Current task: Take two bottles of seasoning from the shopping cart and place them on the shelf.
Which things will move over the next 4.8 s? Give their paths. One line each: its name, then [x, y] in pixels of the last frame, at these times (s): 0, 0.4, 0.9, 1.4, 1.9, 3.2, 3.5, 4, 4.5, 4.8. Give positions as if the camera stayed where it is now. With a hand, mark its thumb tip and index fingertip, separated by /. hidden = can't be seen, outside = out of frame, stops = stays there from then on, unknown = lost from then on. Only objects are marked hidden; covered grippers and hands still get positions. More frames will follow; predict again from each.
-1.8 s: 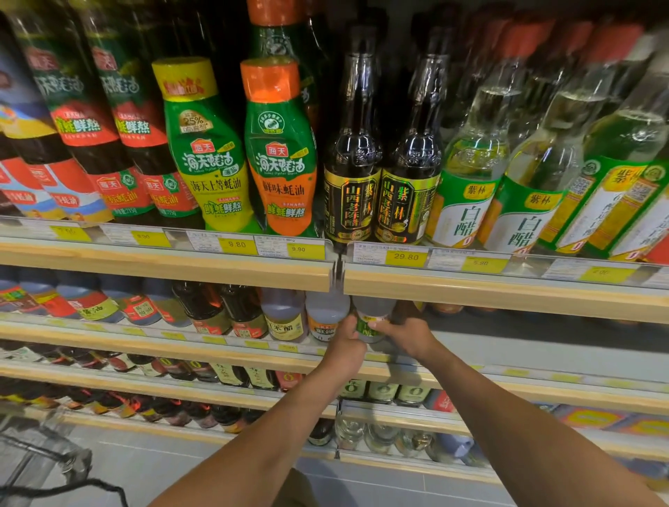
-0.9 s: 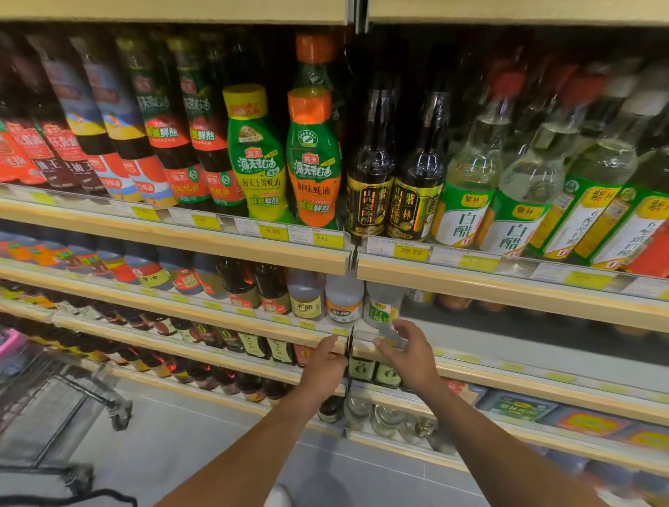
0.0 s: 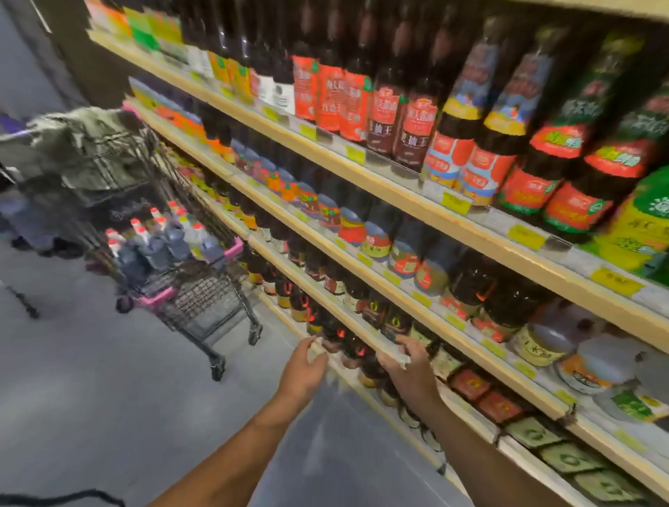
dark vinegar jug with orange-red label: [209, 246] [209, 246] [209, 246] [209, 246] [209, 246] [205, 244] [189, 233] [174, 234] [161, 251] [157, 252]
left hand: [323, 351]/[316, 335] [241, 323]/[237, 313] [197, 272]/[192, 267] [181, 243]/[177, 240] [176, 228]/[175, 229] [175, 245]/[177, 244] [169, 232]/[177, 234] [154, 220]/[172, 225] [133, 232]/[157, 235] [130, 234]/[155, 237]
right hand: [380, 353]/[393, 339] [289, 309]/[297, 305] [233, 253]/[238, 245] [207, 221]/[213, 217] [195, 220]/[204, 225] [198, 235]/[198, 237] [186, 218]/[187, 219] [170, 198]/[175, 201] [188, 228]/[191, 228] [187, 232]/[186, 230]

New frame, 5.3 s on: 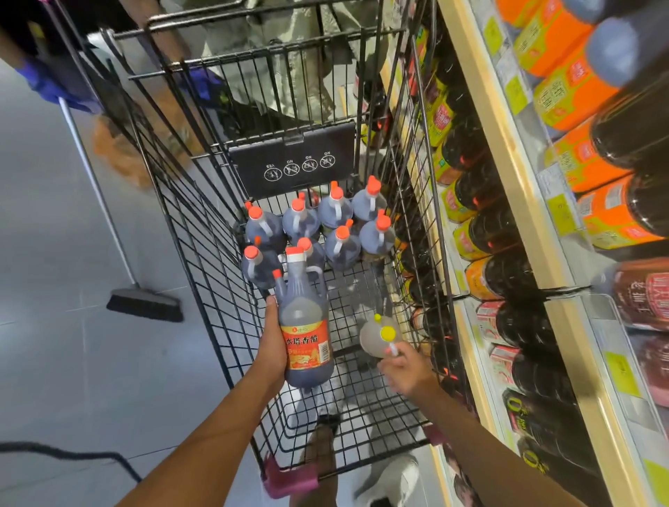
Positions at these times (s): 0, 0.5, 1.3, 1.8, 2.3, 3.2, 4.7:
dark vinegar jug with orange-red label: [304, 326] [306, 334] [311, 327] [333, 361] [443, 417] outside hidden
pale vinegar jug with yellow cap: [379, 336] [382, 338] [396, 324] [465, 356] outside outside hidden
left hand: [275, 298]/[313, 310] [281, 303]/[317, 316] [291, 291]/[328, 314] [310, 350]/[359, 359] [510, 476]/[516, 452] outside unknown
right hand: [383, 368]/[384, 359] [366, 359]/[404, 321] [384, 343]/[397, 312] [479, 401]/[478, 347] outside unknown

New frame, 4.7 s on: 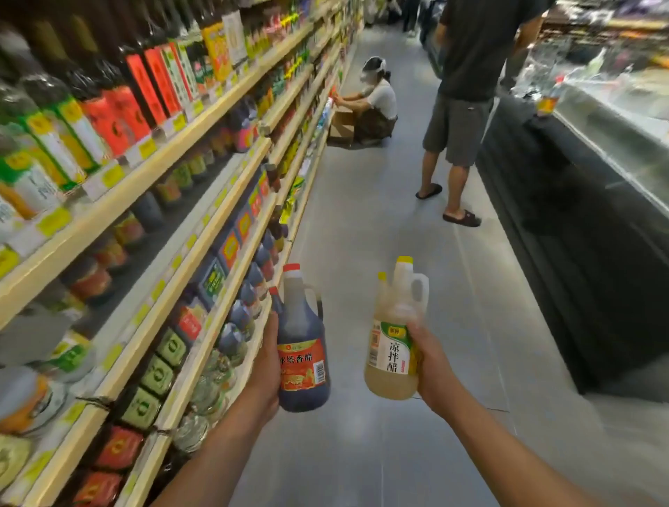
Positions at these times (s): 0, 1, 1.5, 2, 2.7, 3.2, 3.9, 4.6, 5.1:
dark vinegar jug with orange-red label: [300, 348] [233, 274] [179, 291] [173, 317] [144, 366] [136, 363] [169, 295] [149, 258] [119, 275]
pale vinegar jug with yellow cap: [396, 337] [296, 236] [212, 246] [170, 263] [98, 300] [97, 310] [92, 306] stops
left hand: [283, 316]/[304, 339] [206, 253]/[232, 262] [142, 276]/[174, 281] [129, 314]/[160, 306] [91, 378]/[125, 353] [82, 372]/[118, 356] [130, 290]/[155, 287] [124, 271]/[135, 273] [127, 291]/[115, 288]
right hand: [404, 321]/[383, 324] [299, 222]/[291, 239] [204, 236]/[200, 255] [161, 262]/[150, 267] [91, 300]/[112, 298] [105, 316]/[106, 311] [176, 281]/[171, 285] [152, 264]/[139, 255] [119, 277]/[129, 273]

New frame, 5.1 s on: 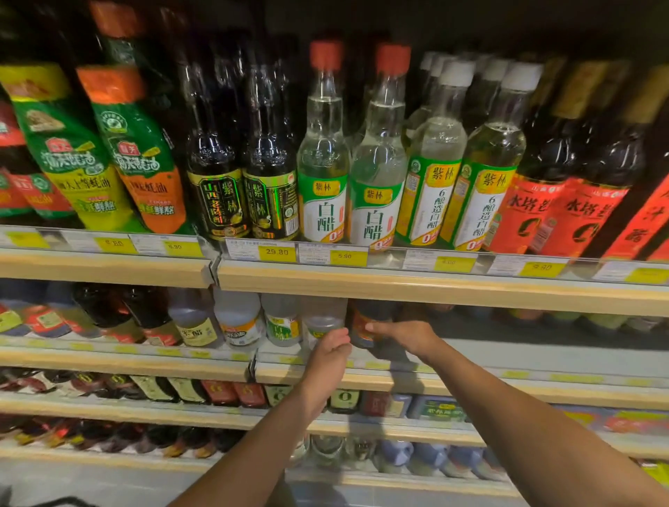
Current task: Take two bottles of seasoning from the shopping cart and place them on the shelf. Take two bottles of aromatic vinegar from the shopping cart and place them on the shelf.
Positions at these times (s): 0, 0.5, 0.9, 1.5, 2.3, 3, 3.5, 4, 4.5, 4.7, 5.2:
left hand: [346, 344]/[350, 330] [338, 351]/[342, 344] [332, 372]/[340, 359] [244, 435]/[253, 422] outside outside outside outside outside outside outside
right hand: [366, 325]/[380, 329] [361, 340]/[374, 328] [382, 355]/[401, 326] [291, 429]/[302, 389] outside outside outside outside outside outside outside

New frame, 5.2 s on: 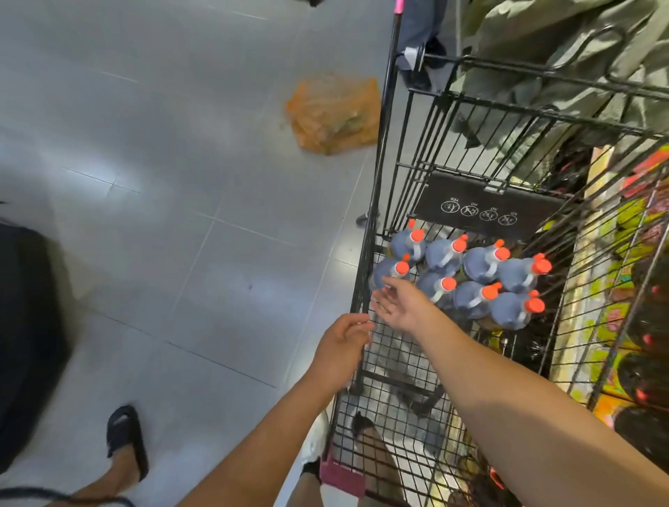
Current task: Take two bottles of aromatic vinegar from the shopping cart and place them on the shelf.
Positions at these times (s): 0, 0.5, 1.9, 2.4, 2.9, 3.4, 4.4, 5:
dark vinegar jug with yellow-bordered red label: [389, 275] [400, 314] [361, 346] [357, 346] [359, 342] [355, 345] [362, 342] [363, 368]
dark vinegar jug with yellow circle on orange label: [407, 245] [407, 245] [399, 255] [421, 327] [462, 348] [461, 348] [476, 365] [516, 410]
left hand: [365, 329]/[371, 318] [361, 309]/[381, 318] [348, 296]/[372, 307] [346, 298]/[369, 307] [346, 298]/[370, 308] [345, 300]/[366, 308] [353, 300]/[382, 318] [344, 339]/[401, 383]
right hand: [379, 281]/[381, 283] [416, 303]/[414, 304] [396, 276]/[396, 270] [436, 344]/[429, 342] [472, 366]/[466, 366] [434, 363]/[467, 350] [471, 369]/[489, 353] [577, 448]/[523, 396]

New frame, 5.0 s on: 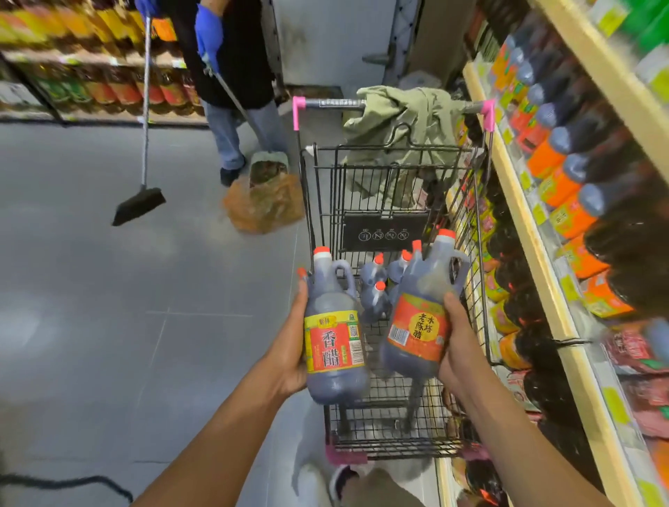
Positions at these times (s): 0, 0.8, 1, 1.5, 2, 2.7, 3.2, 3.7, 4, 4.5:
dark vinegar jug with yellow-bordered red label: [333, 335] [411, 299] [426, 312] outside hidden hidden hidden hidden hidden hidden
dark vinegar jug with yellow circle on orange label: [423, 314] [490, 327] [516, 375] outside hidden hidden hidden hidden hidden hidden
left hand: [312, 278]/[351, 303] [419, 255]/[437, 287] [446, 265]/[455, 305] outside unknown
right hand: [440, 298]/[417, 295] [528, 306]/[492, 293] [567, 366]/[521, 344] outside unknown

